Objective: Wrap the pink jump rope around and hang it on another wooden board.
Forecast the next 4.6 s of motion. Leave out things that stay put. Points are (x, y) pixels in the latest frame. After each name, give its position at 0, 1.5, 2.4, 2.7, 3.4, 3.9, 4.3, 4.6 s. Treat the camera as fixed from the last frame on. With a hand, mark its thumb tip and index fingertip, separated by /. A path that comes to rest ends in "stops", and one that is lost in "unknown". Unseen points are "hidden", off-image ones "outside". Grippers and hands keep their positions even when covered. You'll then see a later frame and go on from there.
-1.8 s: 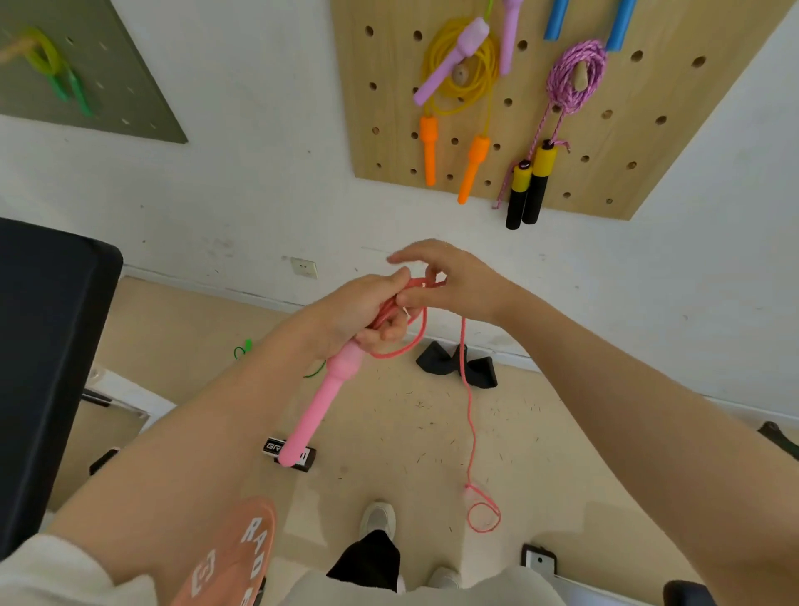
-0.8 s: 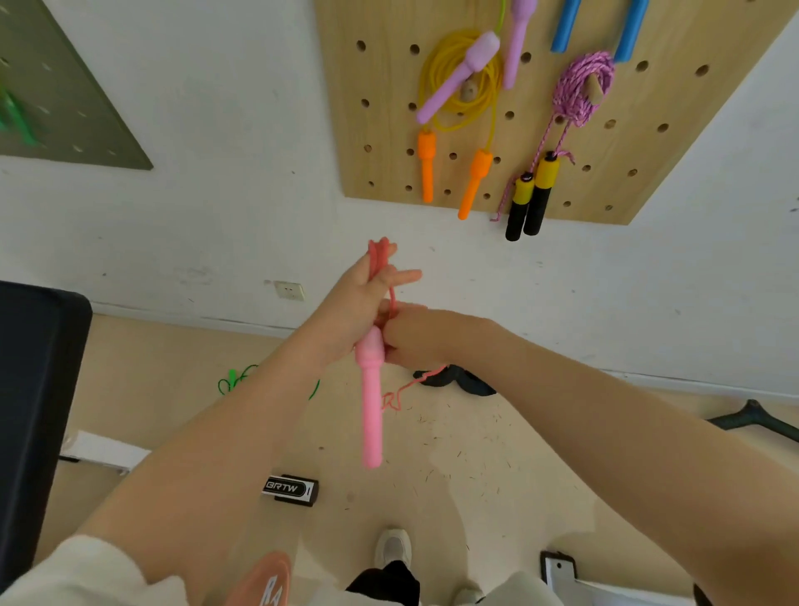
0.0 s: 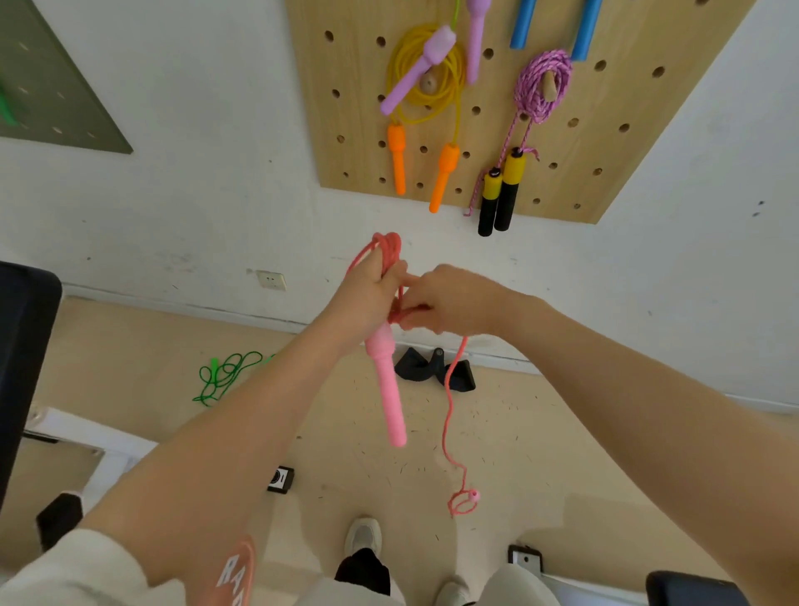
pink jump rope: (383, 294) (398, 282) (380, 294) (398, 308) (363, 291) (280, 307) (380, 294) (304, 262)
left hand: (400, 257)/(399, 235) (416, 250)/(428, 260) (394, 258)/(396, 279) (413, 257)/(382, 294) (343, 216)/(344, 226) (284, 253)/(275, 258) (402, 255)/(372, 277) (288, 199)/(291, 212)
right hand: (400, 320)/(414, 330) (428, 272)/(446, 262) (400, 229)/(404, 240) (405, 245)/(430, 279) (471, 282)/(458, 270) (551, 328)/(550, 332) (409, 289)/(393, 281) (434, 308)/(433, 327)

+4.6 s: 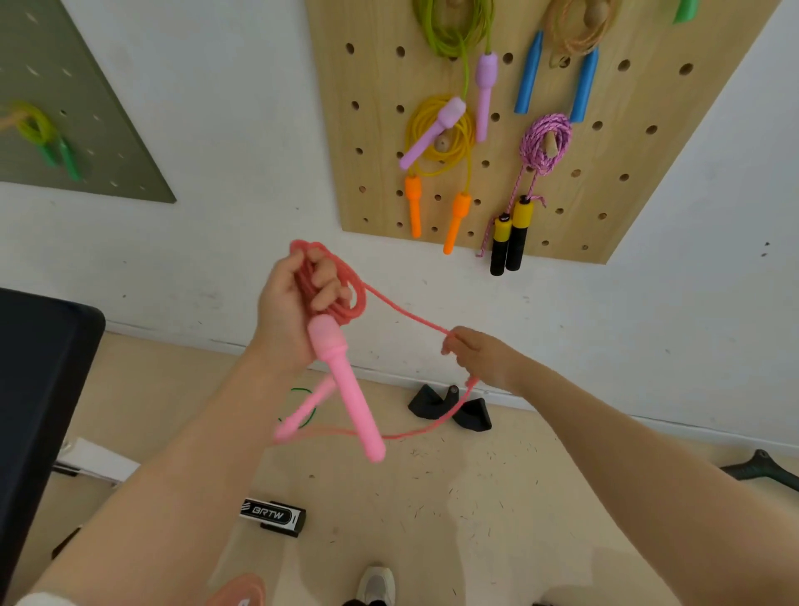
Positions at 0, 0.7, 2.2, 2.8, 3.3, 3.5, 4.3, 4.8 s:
pink jump rope: (331, 300) (390, 332) (449, 391) (476, 420) (418, 359) (373, 330) (276, 232) (214, 251)
left hand: (321, 246)/(323, 257) (403, 284)/(420, 303) (441, 309)/(458, 365) (437, 374)/(443, 398) (380, 300)/(385, 335) (366, 281)/(354, 306) (265, 180)/(279, 209) (209, 214)/(202, 235)
right hand: (449, 343)/(448, 362) (421, 306)/(427, 314) (442, 325)/(463, 310) (468, 402)/(488, 406) (474, 374)/(471, 377) (463, 351)/(456, 341) (286, 227)/(287, 218) (213, 228)/(223, 207)

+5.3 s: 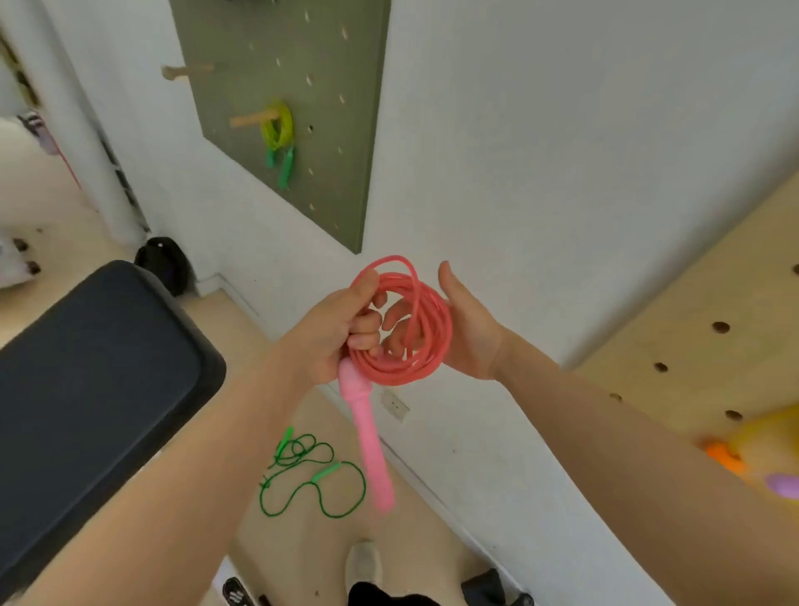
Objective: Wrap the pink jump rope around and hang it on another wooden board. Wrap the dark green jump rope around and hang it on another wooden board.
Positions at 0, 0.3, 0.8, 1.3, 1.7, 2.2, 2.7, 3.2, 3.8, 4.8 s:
pink jump rope: (402, 331) (354, 224) (234, 164) (115, 56) (165, 65) (176, 70) (149, 54) (212, 130) stops
dark green jump rope: (310, 471) (310, 471) (310, 471) (310, 471) (310, 471) (310, 471) (310, 471) (310, 471) (310, 471) (302, 450)
left hand: (370, 267)/(377, 304) (292, 195)/(337, 238) (224, 141)/(219, 165) (139, 56)/(140, 73) (178, 60)/(182, 62) (207, 90)/(188, 72) (184, 98)/(156, 87) (261, 241)/(268, 238) (309, 414)/(309, 418) (343, 437)/(340, 441)
right hand: (431, 263)/(375, 311) (388, 186)/(356, 261) (290, 203)/(301, 221) (162, 81)/(157, 77) (195, 61)/(209, 60) (197, 75)/(199, 44) (194, 91)/(188, 63) (286, 250)/(282, 255) (347, 423)/(345, 423) (345, 448)/(351, 447)

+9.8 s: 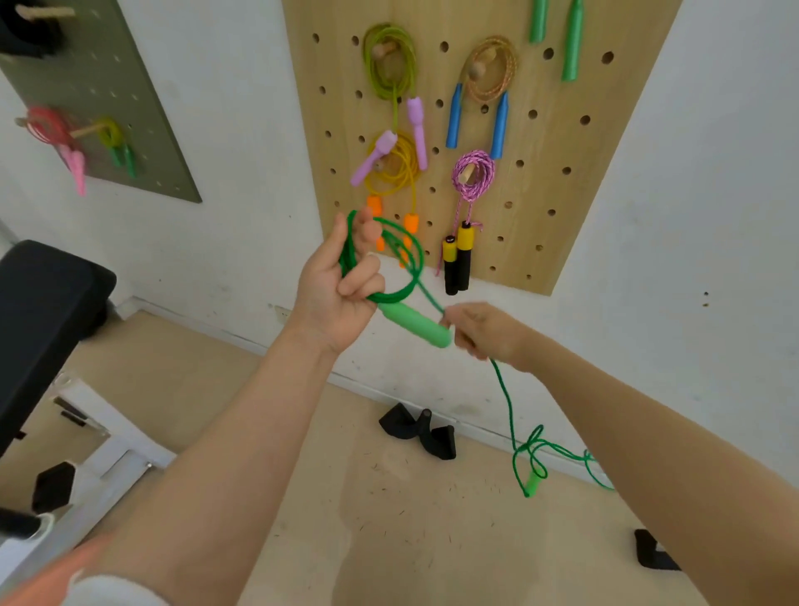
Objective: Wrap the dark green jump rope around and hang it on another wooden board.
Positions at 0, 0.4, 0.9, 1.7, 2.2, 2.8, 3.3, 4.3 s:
dark green jump rope: (387, 269) (349, 339) (240, 282) (275, 380) (248, 404) (264, 390) (234, 359) (205, 388)
left hand: (347, 214)/(374, 217) (353, 300)/(352, 268) (173, 229)/(209, 194) (278, 349)/(273, 355) (181, 377)/(180, 390) (272, 328)/(248, 363) (172, 300)/(141, 352) (169, 317)/(150, 372)
right hand: (444, 309)/(441, 338) (345, 355)/(372, 352) (301, 329)/(297, 348) (309, 355)/(334, 383) (488, 353)/(473, 344) (279, 375)/(271, 367) (309, 343)/(306, 371) (236, 342)/(218, 362)

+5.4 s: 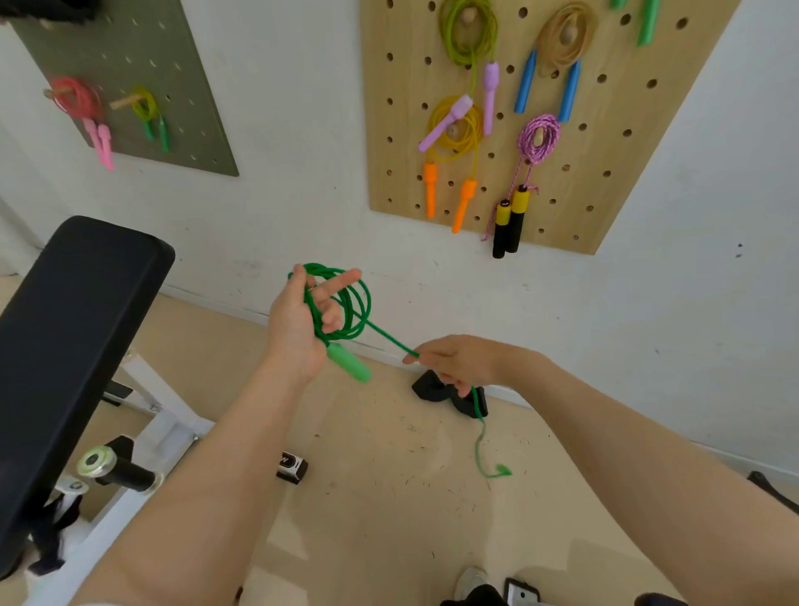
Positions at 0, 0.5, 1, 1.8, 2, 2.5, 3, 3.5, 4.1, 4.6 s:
dark green jump rope: (340, 307) (406, 362) (368, 313) (422, 361) (397, 320) (358, 304) (409, 335) (421, 268) (390, 220) (356, 175)
left hand: (303, 266)/(317, 284) (396, 301)/(405, 345) (330, 261)/(353, 284) (411, 302)/(407, 341) (358, 262)/(370, 292) (371, 283)/(366, 295) (393, 273)/(380, 307) (405, 240)/(408, 254) (380, 201)/(379, 213) (342, 165)/(346, 174)
right hand: (418, 354)/(405, 367) (416, 282)/(440, 283) (390, 326)/(390, 353) (428, 274)/(448, 294) (416, 315)/(419, 334) (374, 357)/(387, 361) (389, 276)/(390, 267) (425, 216)/(432, 243) (443, 211)/(451, 223) (370, 125)/(367, 128)

